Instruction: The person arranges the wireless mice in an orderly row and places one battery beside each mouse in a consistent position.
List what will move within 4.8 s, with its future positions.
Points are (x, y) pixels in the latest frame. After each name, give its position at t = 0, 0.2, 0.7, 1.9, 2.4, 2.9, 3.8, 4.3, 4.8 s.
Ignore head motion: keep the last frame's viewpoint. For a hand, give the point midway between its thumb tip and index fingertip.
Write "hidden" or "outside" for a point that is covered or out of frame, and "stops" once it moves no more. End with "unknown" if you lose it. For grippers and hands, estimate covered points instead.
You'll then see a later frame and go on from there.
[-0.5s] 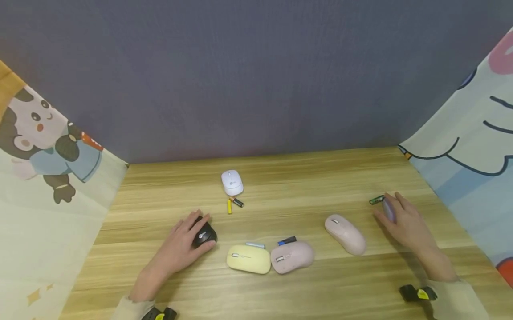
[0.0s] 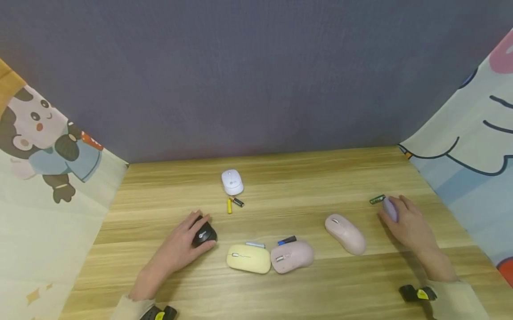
purple wireless mouse: (393, 209) (393, 209) (393, 208) (368, 180) (354, 174) (344, 168) (331, 166) stops
right hand: (392, 206) (394, 206) (395, 206) (369, 176) (355, 172) (344, 165) (331, 159) stops

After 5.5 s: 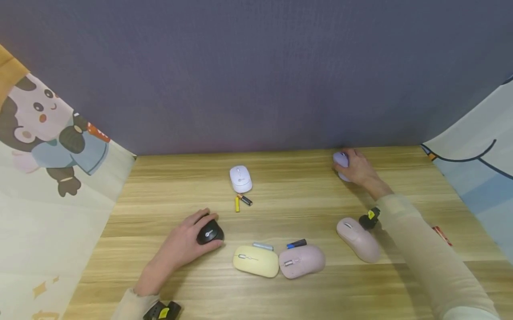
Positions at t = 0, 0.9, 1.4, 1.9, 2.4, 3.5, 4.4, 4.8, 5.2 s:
right hand: (342, 157) (342, 157) (330, 156) (305, 160) (279, 167) (239, 175) stops

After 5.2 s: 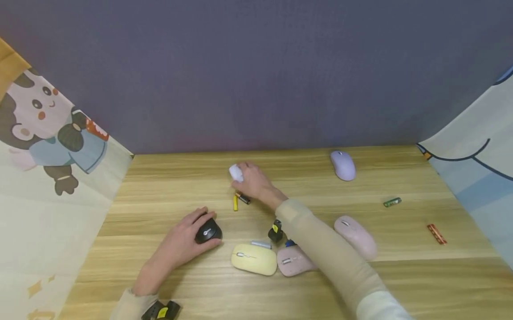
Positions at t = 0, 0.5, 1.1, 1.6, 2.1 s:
white wireless mouse: (238, 173) (251, 167) (269, 165) (280, 164) (288, 162)
right hand: (237, 174) (250, 168) (269, 165) (279, 164) (287, 163)

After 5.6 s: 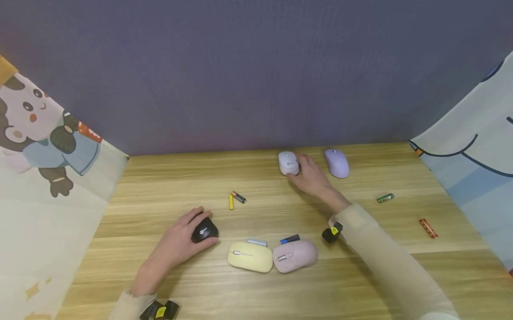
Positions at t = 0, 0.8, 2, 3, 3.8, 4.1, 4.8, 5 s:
black wireless mouse: (204, 230) (204, 230) (204, 230) (198, 231) (196, 226) (197, 226) stops
left hand: (215, 228) (215, 228) (215, 228) (206, 230) (204, 224) (204, 223) stops
right hand: (295, 164) (307, 177) (326, 199) (329, 216) (331, 223) stops

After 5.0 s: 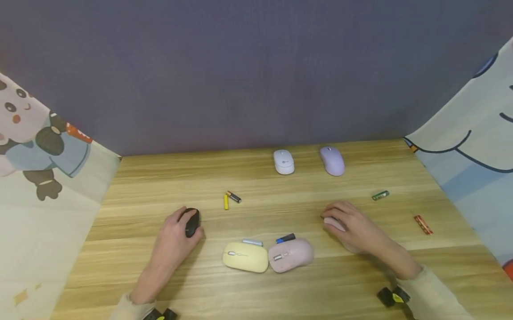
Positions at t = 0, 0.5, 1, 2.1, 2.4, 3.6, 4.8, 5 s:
black wireless mouse: (190, 223) (191, 211) (197, 192) (223, 167) (227, 165) stops
left hand: (197, 221) (198, 210) (204, 191) (229, 166) (233, 164) stops

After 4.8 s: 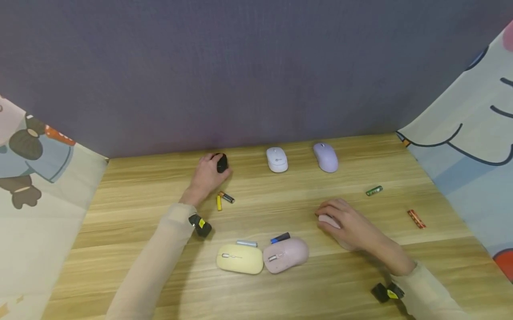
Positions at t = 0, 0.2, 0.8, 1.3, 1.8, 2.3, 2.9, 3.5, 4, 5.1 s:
left hand: (227, 162) (227, 162) (227, 164) (220, 170) (218, 178) (219, 197) (226, 227) (242, 254) (245, 262) (246, 261)
right hand: (322, 220) (322, 221) (321, 220) (322, 221) (322, 220) (323, 220) (329, 222) (330, 223) (330, 224) (333, 217)

